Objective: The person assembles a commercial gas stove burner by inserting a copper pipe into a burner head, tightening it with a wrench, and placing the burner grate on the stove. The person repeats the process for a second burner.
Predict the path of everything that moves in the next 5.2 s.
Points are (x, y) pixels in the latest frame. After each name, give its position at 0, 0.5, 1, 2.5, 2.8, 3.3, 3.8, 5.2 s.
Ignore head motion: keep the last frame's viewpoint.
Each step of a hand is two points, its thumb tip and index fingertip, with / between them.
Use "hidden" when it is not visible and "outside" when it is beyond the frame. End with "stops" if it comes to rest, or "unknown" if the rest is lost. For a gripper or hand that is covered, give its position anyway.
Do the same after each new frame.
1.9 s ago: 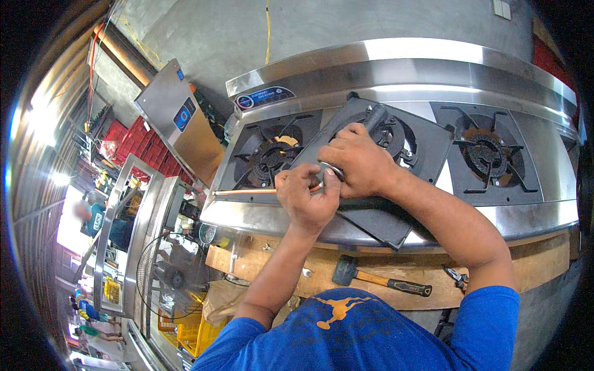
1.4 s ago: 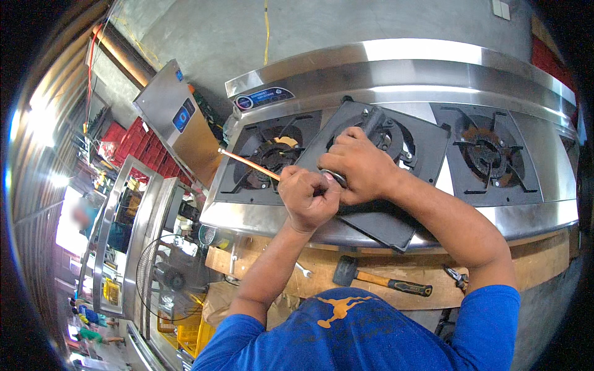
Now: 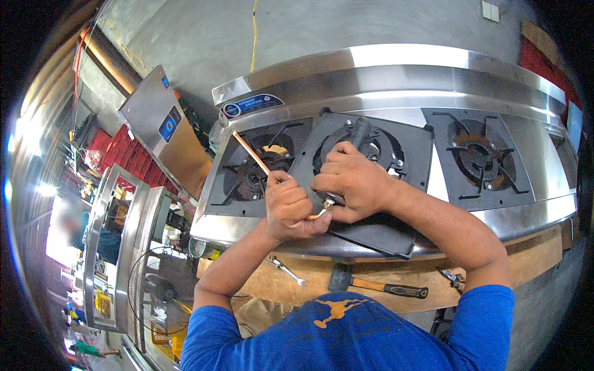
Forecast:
black square burner assembly with grate: (366, 178) (363, 175) (363, 171) (363, 177) (364, 180) (364, 180) (363, 181) (357, 165)
bent copper pipe: (265, 170) (273, 159) (282, 157) (290, 152) (292, 152) (302, 149) (311, 149) (325, 151)
left hand: (331, 211)/(300, 218) (328, 212)/(300, 218) (329, 216)/(303, 219) (310, 160)/(306, 150) (314, 165)/(310, 153) (317, 164)/(323, 159) (319, 159)/(326, 163) (301, 140)/(299, 144)
right hand: (330, 209)/(325, 191) (329, 211)/(325, 191) (331, 214)/(328, 194) (323, 222)/(318, 183) (322, 219)/(317, 181) (324, 218)/(319, 180) (324, 218)/(311, 170) (348, 131)/(368, 131)

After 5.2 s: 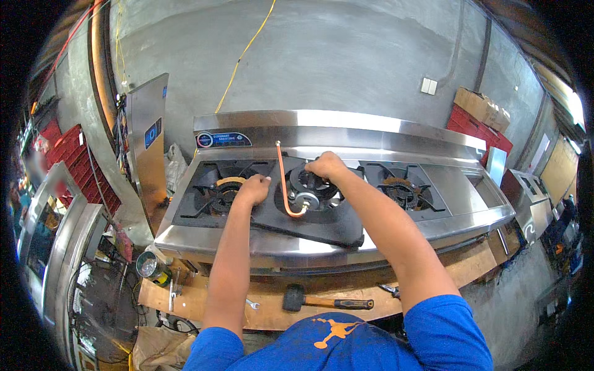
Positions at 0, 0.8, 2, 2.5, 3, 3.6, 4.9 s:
black square burner assembly with grate: (308, 198) (484, 154) (499, 173) (488, 180) (480, 190) (485, 192) (486, 187)
bent copper pipe: (284, 185) (470, 216) (497, 192) (488, 201) hidden hidden hidden
left hand: (267, 174)/(261, 179) (449, 109)/(427, 112) (516, 182)/(501, 173) (503, 198)/(491, 188) (499, 200)/(485, 194) (499, 177)/(491, 170) (490, 302)/(496, 283)
right hand: (305, 171)/(319, 173) (477, 177)/(495, 155) (466, 261)/(474, 261) (464, 263)/(471, 263) (465, 263)/(472, 263) (464, 262)/(471, 262) (452, 267)/(458, 262)

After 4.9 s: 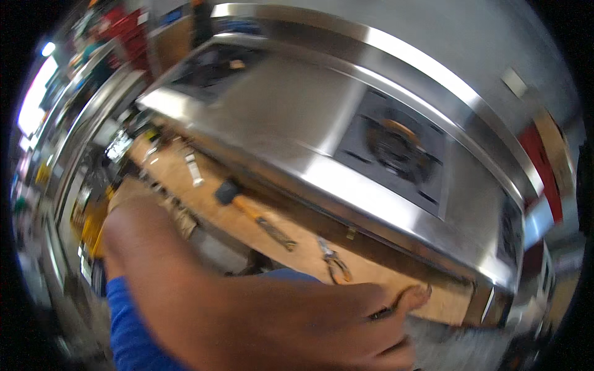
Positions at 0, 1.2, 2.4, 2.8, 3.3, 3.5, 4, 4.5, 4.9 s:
small white roll of thread seal tape: hidden hidden hidden hidden hidden hidden hidden (304, 225) (261, 247)
left hand: outside/(358, 369) (193, 200)/(193, 197) (186, 321)/(186, 321) (171, 323)/(174, 324) (177, 317)/(179, 318) (183, 323)/(185, 323) (228, 343)/(218, 342) (229, 346)/(217, 344) (226, 316)/(217, 309)
right hand: (419, 286)/(430, 286) (292, 242)/(305, 231) (303, 236)/(310, 226) (284, 264)/(289, 255) (279, 284)/(286, 277) (281, 290)/(287, 285) (295, 234)/(300, 233) (300, 219)/(300, 219) (265, 245)/(264, 242)

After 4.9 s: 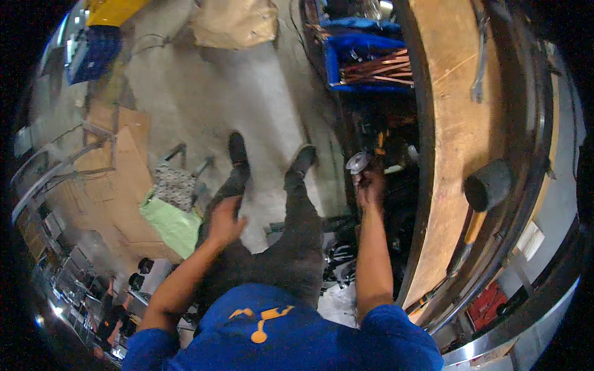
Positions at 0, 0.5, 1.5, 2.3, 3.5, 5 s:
small white roll of thread seal tape: (358, 163) (210, 303) (518, 271) hidden hidden hidden
left hand: (244, 218)/(236, 197) (200, 316)/(175, 299) (508, 309)/(533, 268) (519, 49)/(514, 43) (509, 65)/(517, 61) (514, 73)/(510, 66)
right hand: (368, 172)/(365, 160) (253, 340)/(238, 242) (470, 277)/(540, 240) (521, 77)/(526, 60) (500, 103)/(503, 99) (516, 99)/(521, 88)

